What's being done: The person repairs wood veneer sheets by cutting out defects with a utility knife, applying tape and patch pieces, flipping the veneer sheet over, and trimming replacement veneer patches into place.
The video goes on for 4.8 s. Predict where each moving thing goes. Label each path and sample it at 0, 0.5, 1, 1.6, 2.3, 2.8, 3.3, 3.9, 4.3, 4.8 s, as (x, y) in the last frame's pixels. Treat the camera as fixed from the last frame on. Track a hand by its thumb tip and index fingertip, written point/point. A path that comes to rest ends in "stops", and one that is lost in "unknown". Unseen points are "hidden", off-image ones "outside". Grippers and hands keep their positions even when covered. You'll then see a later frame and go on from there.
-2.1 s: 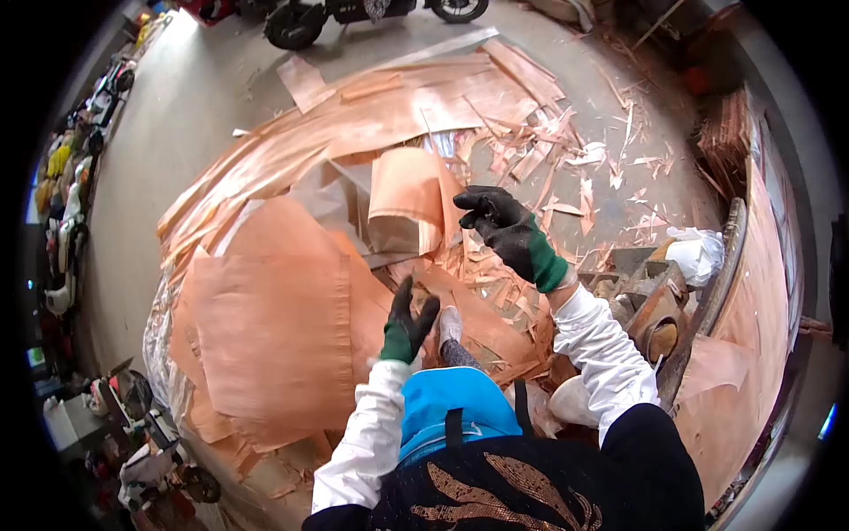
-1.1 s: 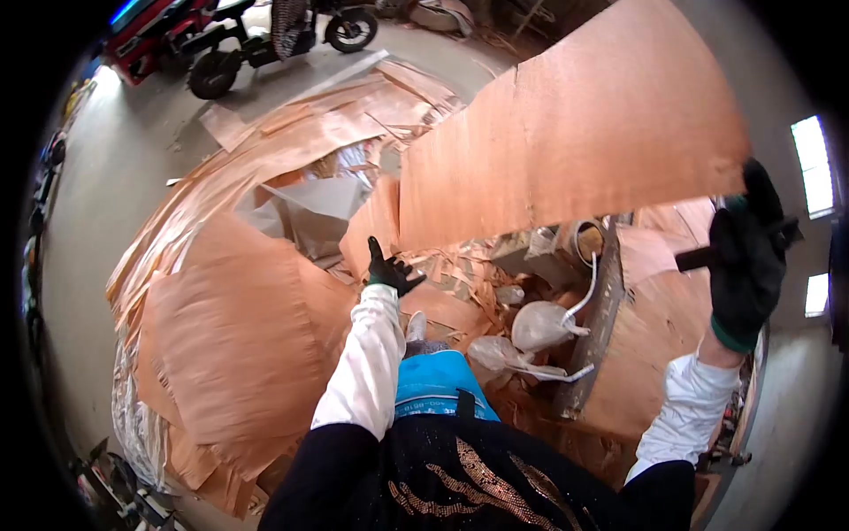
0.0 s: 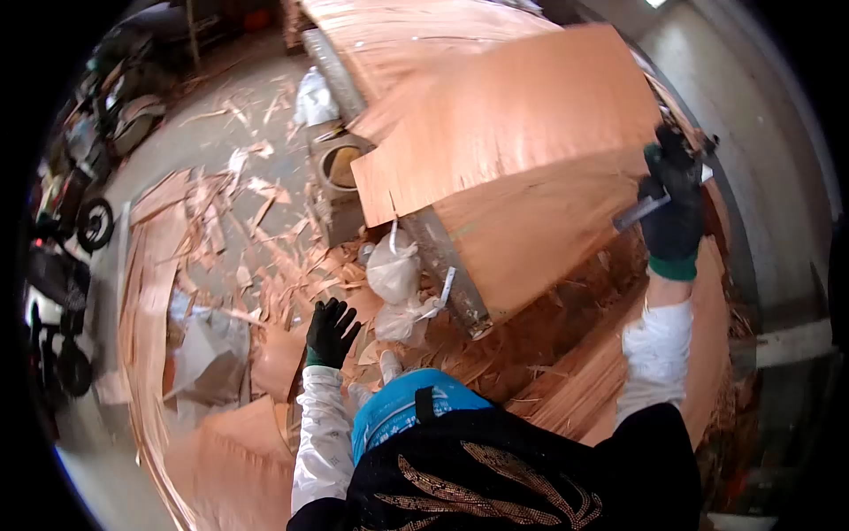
long wood veneer strip: (511, 119) (530, 241) (538, 238) (493, 199) (476, 216) (496, 208) (499, 217) (478, 208) stops
dark utility knife: (647, 207) (657, 318) (616, 284) (548, 238) (481, 198) (484, 159) (490, 157) (453, 140) stops
curved veneer strip with taped end: (387, 113) (387, 113) (387, 113) (387, 113) (405, 97) stops
left hand: (318, 306)/(337, 301) (396, 269)/(400, 262) (416, 220)/(383, 239) (452, 162)/(441, 160) (379, 138)/(365, 124) (485, 197)/(473, 179) (484, 201)/(471, 184) (471, 201)/(456, 184) (464, 194)/(453, 178) (460, 189)/(448, 174)
right hand: (660, 170)/(656, 143) (668, 292)/(672, 279) (640, 249)/(634, 234) (553, 247)/(530, 233) (478, 200)/(469, 191) (482, 161)/(474, 156) (491, 163)/(480, 157) (454, 147)/(451, 143) stops

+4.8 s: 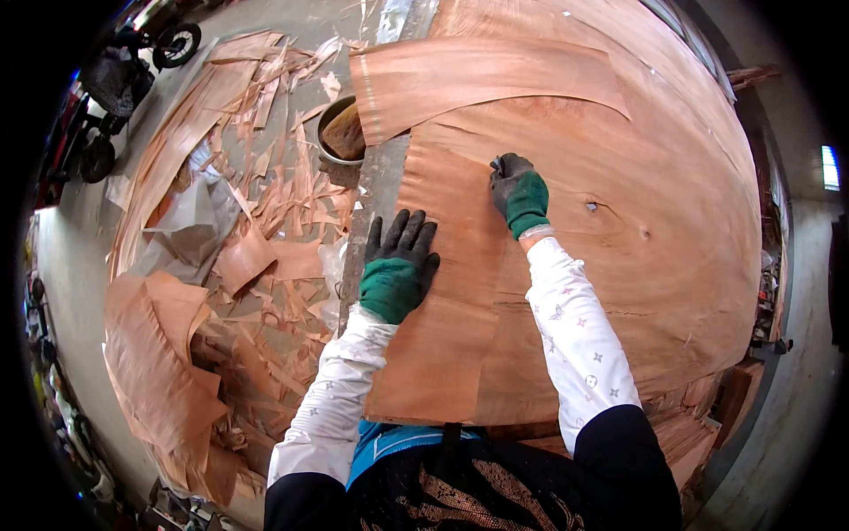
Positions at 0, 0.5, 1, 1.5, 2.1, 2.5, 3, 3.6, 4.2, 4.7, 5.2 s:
long wood veneer strip: (447, 285) (449, 283) (448, 278) (448, 283) (448, 283) (448, 283) (448, 283) (448, 283) (443, 330) (443, 351) (544, 126)
dark utility knife: (500, 167) (498, 167) (496, 167) (479, 142) (480, 163) (482, 188) (484, 222) (545, 206) (535, 329) (522, 367) hidden
left hand: (433, 257)/(432, 225) (434, 265)/(429, 232) (417, 233)/(417, 206) (424, 190)/(426, 156) (427, 191)/(428, 158) (426, 190)/(427, 156) (411, 193)/(428, 156) (409, 195)/(430, 156) (411, 196)/(428, 154) stops
right hand: (497, 170)/(501, 165) (496, 171)/(500, 166) (494, 170)/(498, 164) (478, 151)/(482, 140) (428, 152)/(424, 140) (521, 229)/(515, 222) (427, 215)/(410, 206) (494, 213)/(483, 210) (468, 333)/(470, 307) (462, 365)/(466, 344) (613, 144)/(614, 144)

